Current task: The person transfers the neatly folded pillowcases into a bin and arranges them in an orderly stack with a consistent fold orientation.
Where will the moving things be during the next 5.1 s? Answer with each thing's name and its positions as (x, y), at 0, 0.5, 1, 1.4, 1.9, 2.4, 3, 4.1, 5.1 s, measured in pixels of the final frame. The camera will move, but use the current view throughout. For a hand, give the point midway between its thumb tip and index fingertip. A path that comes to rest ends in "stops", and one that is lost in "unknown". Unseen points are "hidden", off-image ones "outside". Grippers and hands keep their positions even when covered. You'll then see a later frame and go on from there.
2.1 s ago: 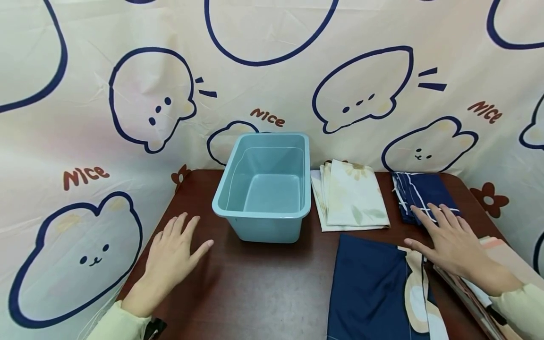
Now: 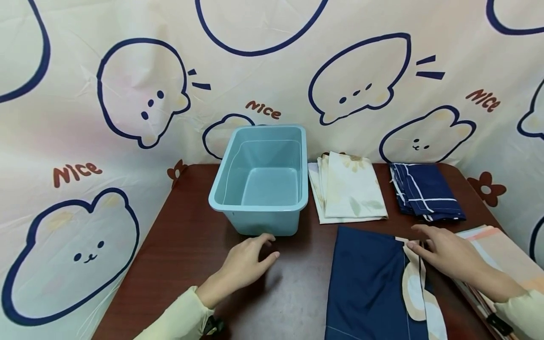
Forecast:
left hand: (271, 246) (290, 247) (306, 250) (317, 252) (329, 255) (330, 253) (334, 258) stops
right hand: (402, 236) (405, 238) (412, 242) (417, 253) (419, 262) (410, 264) (410, 267) (407, 255) (405, 259)

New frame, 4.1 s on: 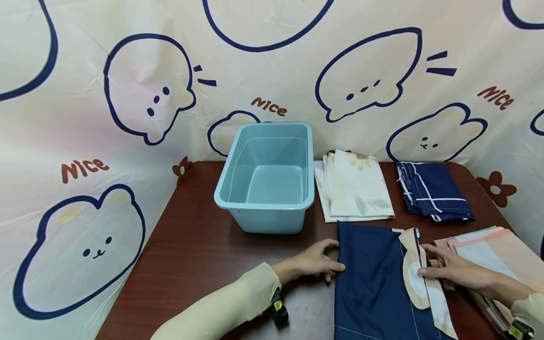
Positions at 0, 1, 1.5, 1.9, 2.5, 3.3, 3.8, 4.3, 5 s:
navy pillowcase with beige and white print: (389, 281) (389, 279) (389, 277) (389, 276) (389, 274) (389, 263) (387, 257) (387, 253) (385, 244)
left hand: (339, 256) (339, 260) (337, 260) (337, 259) (340, 255) (338, 246) (336, 239) (336, 234) (335, 227)
right hand: (414, 255) (412, 259) (412, 257) (412, 257) (417, 254) (412, 238) (414, 230) (413, 224) (411, 215)

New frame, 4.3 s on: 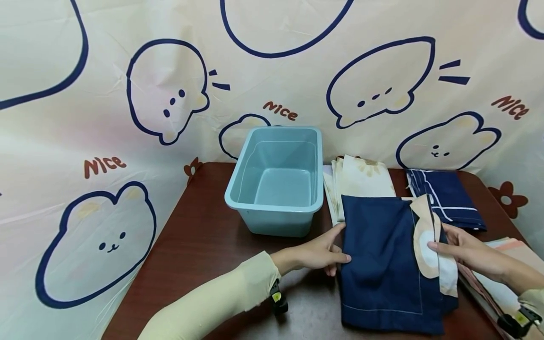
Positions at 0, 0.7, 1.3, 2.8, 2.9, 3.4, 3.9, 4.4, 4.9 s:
navy pillowcase with beige and white print: (395, 259) (394, 250) (391, 241) (379, 213) (377, 210) (370, 203) (363, 196) (353, 189) (337, 180)
left hand: (345, 237) (344, 231) (341, 223) (327, 190) (325, 188) (318, 179) (310, 172) (301, 163) (287, 154)
right hand: (422, 231) (421, 222) (421, 212) (412, 183) (410, 180) (402, 172) (394, 166) (385, 159) (369, 152)

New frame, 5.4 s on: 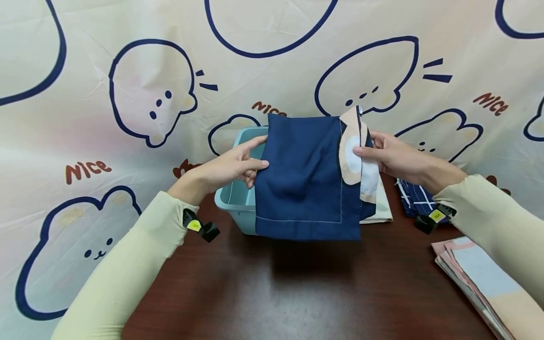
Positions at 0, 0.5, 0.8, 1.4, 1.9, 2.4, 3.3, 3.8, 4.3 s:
navy pillowcase with beige and white print: (314, 174) (305, 171) (297, 169) (285, 166) (276, 161) (267, 158) (261, 160) (265, 166) (266, 170)
left hand: (265, 148) (256, 146) (251, 142) (243, 138) (236, 134) (230, 130) (230, 136) (236, 146) (237, 152)
right hand: (346, 145) (335, 144) (328, 141) (314, 139) (304, 134) (293, 131) (282, 137) (286, 148) (287, 151)

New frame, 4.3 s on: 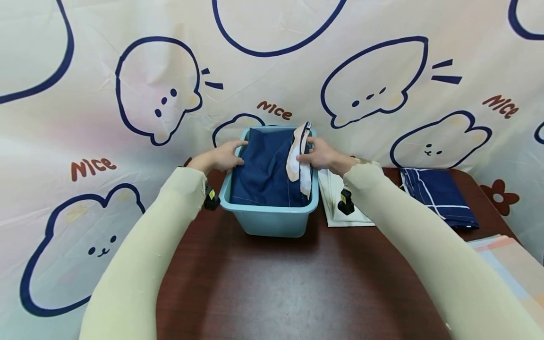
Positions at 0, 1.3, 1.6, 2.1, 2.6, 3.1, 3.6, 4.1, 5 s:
navy pillowcase with beige and white print: (271, 170) (274, 186) stops
left hand: (242, 151) (241, 154) (240, 155) (243, 155) (242, 157) (243, 159) (248, 165) (259, 171) (285, 182)
right hand: (292, 151) (294, 149) (295, 150) (298, 151) (302, 152) (308, 158) (316, 163) (325, 166) (343, 169)

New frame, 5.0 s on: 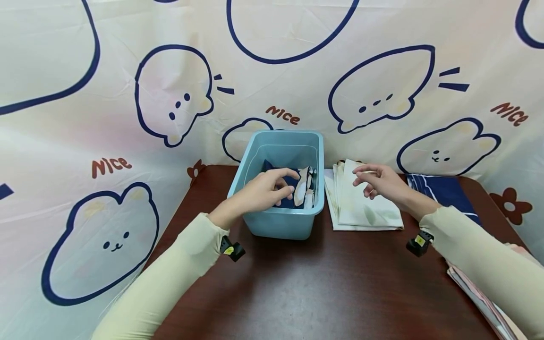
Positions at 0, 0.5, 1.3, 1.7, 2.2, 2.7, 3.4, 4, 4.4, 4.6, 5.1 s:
left hand: (292, 183) (300, 184) (324, 188) (335, 190) (348, 191) (359, 199) (365, 213) (357, 217) (351, 218) (350, 220) (345, 220)
right hand: (349, 173) (357, 172) (368, 170) (372, 170) (375, 172) (379, 174) (380, 180) (383, 187) (384, 190) (384, 192) (388, 193)

